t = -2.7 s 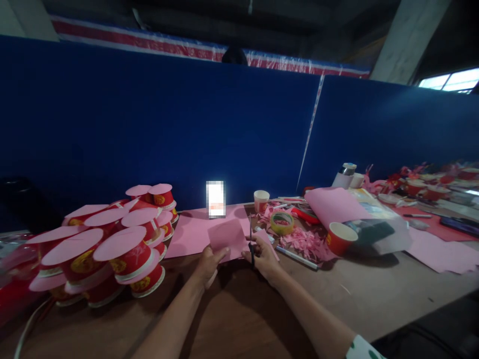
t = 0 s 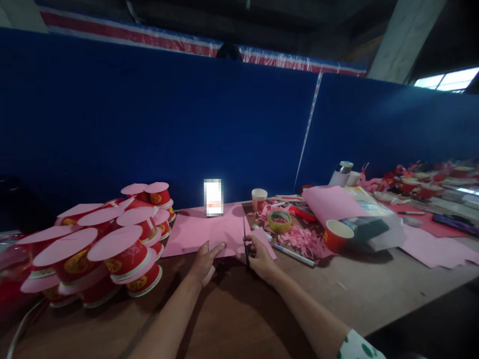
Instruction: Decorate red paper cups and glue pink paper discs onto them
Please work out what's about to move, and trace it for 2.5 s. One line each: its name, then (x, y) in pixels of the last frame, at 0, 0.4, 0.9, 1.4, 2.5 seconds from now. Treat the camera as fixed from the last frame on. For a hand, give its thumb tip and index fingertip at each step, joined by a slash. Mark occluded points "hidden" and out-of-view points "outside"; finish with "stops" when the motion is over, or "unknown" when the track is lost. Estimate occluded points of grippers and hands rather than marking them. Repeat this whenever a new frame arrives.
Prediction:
right hand: (236, 258)/(242, 242) (237, 258)/(242, 242) (239, 252)/(253, 249) (238, 251)/(251, 250) (243, 248)/(250, 249)

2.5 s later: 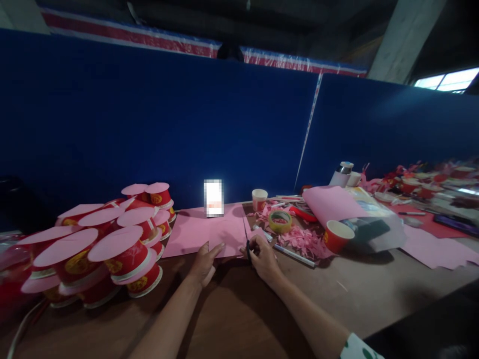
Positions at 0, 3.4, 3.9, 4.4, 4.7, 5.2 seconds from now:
small pink paper square: (225, 238) (204, 257) stops
black-handled scissors: (248, 244) (234, 260) stops
yellow tape roll: (280, 221) hidden (255, 208) stops
pile of pink paper scraps: (302, 240) (302, 240) (302, 240) (302, 240) (294, 233) (288, 232)
left hand: (226, 243)/(223, 237) (235, 269)/(238, 262) stops

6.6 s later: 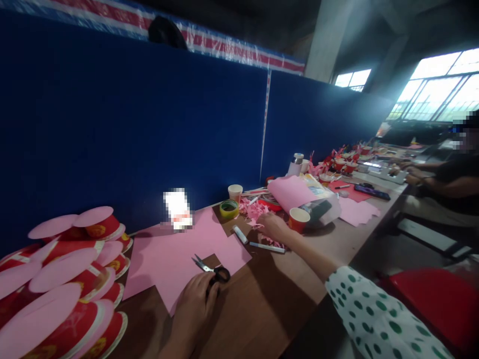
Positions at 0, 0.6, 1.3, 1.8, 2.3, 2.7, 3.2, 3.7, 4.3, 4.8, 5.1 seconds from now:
right hand: (259, 228)/(257, 224) (267, 219)/(262, 214) (284, 239)/(279, 236) (268, 221)/(267, 218) (266, 226)/(266, 219) unknown

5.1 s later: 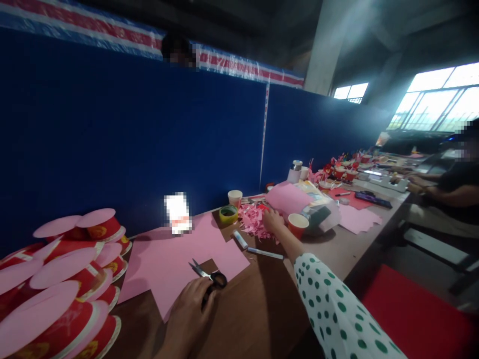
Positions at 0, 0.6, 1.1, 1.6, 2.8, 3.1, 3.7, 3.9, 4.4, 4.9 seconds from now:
small pink paper square: (172, 290) (172, 290) (172, 290) (172, 290) (183, 288) (190, 289) stops
black-handled scissors: (210, 276) (210, 276) (206, 275) (206, 278) (208, 272) (216, 268) (217, 270) (218, 267) (215, 253) (219, 256)
pile of pink paper scraps: (254, 219) (263, 226) stops
left hand: (214, 292)/(215, 283) (216, 295)/(215, 281) (209, 296)/(211, 285) (183, 288)/(170, 273) (193, 290)/(182, 266) (187, 284)/(173, 265) (187, 279)/(183, 273) (184, 278)/(181, 272) stops
right hand: (264, 218)/(266, 213) (238, 232)/(235, 227) (213, 277)/(214, 275) (205, 302)/(207, 284) (211, 280)/(211, 270) (216, 275)/(214, 267) (216, 278)/(217, 273) (218, 273)/(218, 269) (216, 261)/(217, 250) (214, 263)/(214, 248)

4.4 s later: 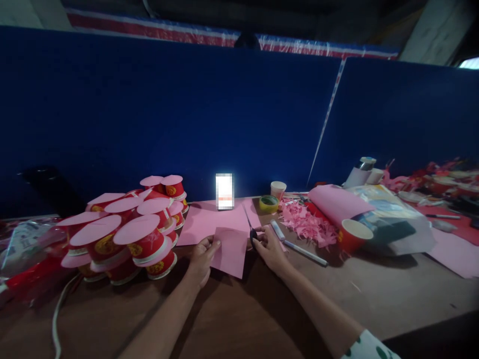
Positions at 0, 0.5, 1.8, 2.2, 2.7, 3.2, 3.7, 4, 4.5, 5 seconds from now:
small pink paper square: (230, 251) (230, 252) (235, 245) (235, 241) (231, 242) (228, 242) (222, 239) (225, 239) (225, 234) (215, 231)
black-handled scissors: (252, 232) (255, 236) (261, 233) (265, 231) (260, 235) (258, 235) (256, 235) (256, 235) (255, 235) (252, 238)
left hand: (223, 241)/(219, 238) (223, 241)/(220, 238) (221, 238)/(224, 232) (226, 244)/(229, 241) (232, 249)/(231, 247) (230, 247)/(228, 248) (225, 244)/(220, 237) (225, 243)/(223, 240) (227, 236)/(224, 237) (222, 236)/(219, 234)

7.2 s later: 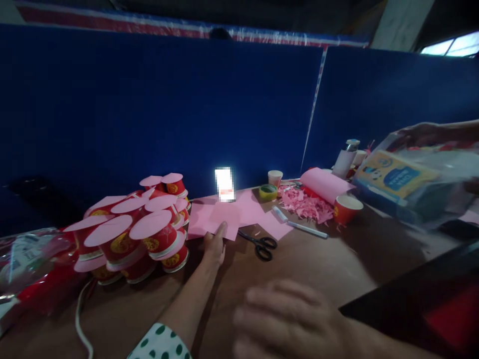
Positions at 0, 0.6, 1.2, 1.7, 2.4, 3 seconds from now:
small pink paper square: (223, 220) (223, 221) (223, 219) (222, 221) (227, 222) (236, 225)
black-handled scissors: (260, 243) (252, 239) (261, 238) (257, 219) (254, 215) (259, 214)
left hand: (228, 222)/(222, 219) (227, 222)/(222, 221) (227, 222)/(223, 219) (227, 222)/(223, 220) (231, 224)/(224, 218) (241, 229)/(237, 225)

